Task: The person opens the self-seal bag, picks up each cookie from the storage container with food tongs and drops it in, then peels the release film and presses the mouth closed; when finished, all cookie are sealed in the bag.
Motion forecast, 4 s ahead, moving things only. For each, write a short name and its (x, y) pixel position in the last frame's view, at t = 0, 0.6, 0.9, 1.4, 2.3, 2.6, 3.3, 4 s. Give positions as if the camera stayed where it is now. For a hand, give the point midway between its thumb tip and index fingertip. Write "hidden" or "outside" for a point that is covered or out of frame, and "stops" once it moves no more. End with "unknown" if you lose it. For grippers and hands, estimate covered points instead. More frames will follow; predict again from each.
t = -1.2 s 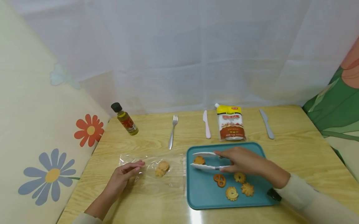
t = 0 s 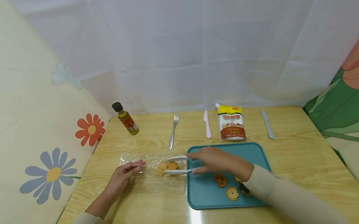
white food tongs: (186, 165) (179, 167) (179, 167) (179, 167) (194, 169) (202, 170) (217, 172) (229, 176)
golden swirl cookie: (172, 166) (166, 169) (166, 169) (167, 169) stops
right hand: (177, 163) (170, 165) (170, 165) (171, 165) (187, 166) (194, 168) (209, 172) (221, 177)

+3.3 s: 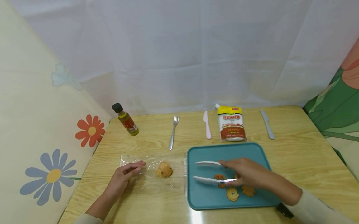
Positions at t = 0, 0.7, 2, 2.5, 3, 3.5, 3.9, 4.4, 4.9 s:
white food tongs: (217, 172) (229, 177) (234, 181) (234, 180) (233, 176) (226, 171) (218, 168) (205, 165) (195, 167)
pretzel-shaped cookie: (220, 180) (220, 180) (220, 179) (220, 179) (219, 175) (213, 171) (205, 168) (191, 166) (182, 168)
right hand: (209, 172) (221, 178) (226, 181) (226, 180) (225, 176) (218, 172) (210, 168) (197, 165) (188, 165)

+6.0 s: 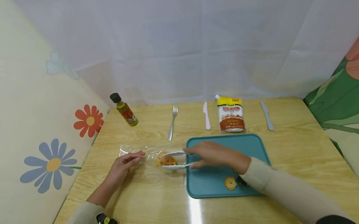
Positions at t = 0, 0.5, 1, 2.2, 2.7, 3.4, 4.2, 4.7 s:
white food tongs: (183, 159) (173, 158) (173, 158) (196, 158) (214, 160) (238, 156) (252, 153) (252, 152)
pretzel-shaped cookie: (171, 161) (160, 159) (159, 161) stops
right hand: (175, 158) (164, 156) (164, 156) (190, 158) (207, 159) (231, 155) (244, 152) (243, 152)

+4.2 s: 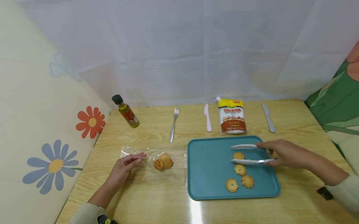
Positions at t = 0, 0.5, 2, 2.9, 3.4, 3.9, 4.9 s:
white food tongs: (254, 154) (253, 154) (247, 153) (219, 154) (202, 157) (188, 160) (176, 159)
round golden cookie: (238, 157) (238, 153) (231, 153) (204, 155) (188, 160) (175, 164) (162, 163)
right hand: (246, 154) (245, 154) (238, 152) (212, 154) (194, 156) (181, 158) (168, 157)

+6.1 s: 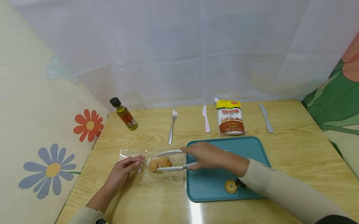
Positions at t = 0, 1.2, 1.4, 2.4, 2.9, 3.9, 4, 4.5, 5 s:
white food tongs: (176, 160) (209, 165) (215, 165) (245, 167) (253, 166) (254, 167) (254, 167) (252, 165) (245, 160)
ridged ring cookie: (238, 170) (238, 170) (238, 170) (238, 170) (238, 170) (241, 166) (242, 165) (240, 164) (233, 160)
right hand: (172, 158) (203, 163) (209, 164) (238, 168) (246, 168) (246, 167) (246, 166) (244, 165) (237, 159)

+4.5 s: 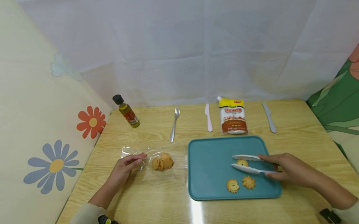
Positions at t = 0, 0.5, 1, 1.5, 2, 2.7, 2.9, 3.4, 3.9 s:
white food tongs: (255, 165) (247, 160) (236, 157) (224, 154) (208, 153) (182, 154) (176, 154) (172, 156) (180, 154)
ridged ring cookie: (242, 164) (235, 159) (223, 156) (212, 155) (195, 155) (171, 157) (166, 157) (161, 158) (161, 158)
right hand: (247, 164) (239, 159) (229, 155) (217, 153) (199, 152) (174, 152) (169, 152) (164, 153) (173, 152)

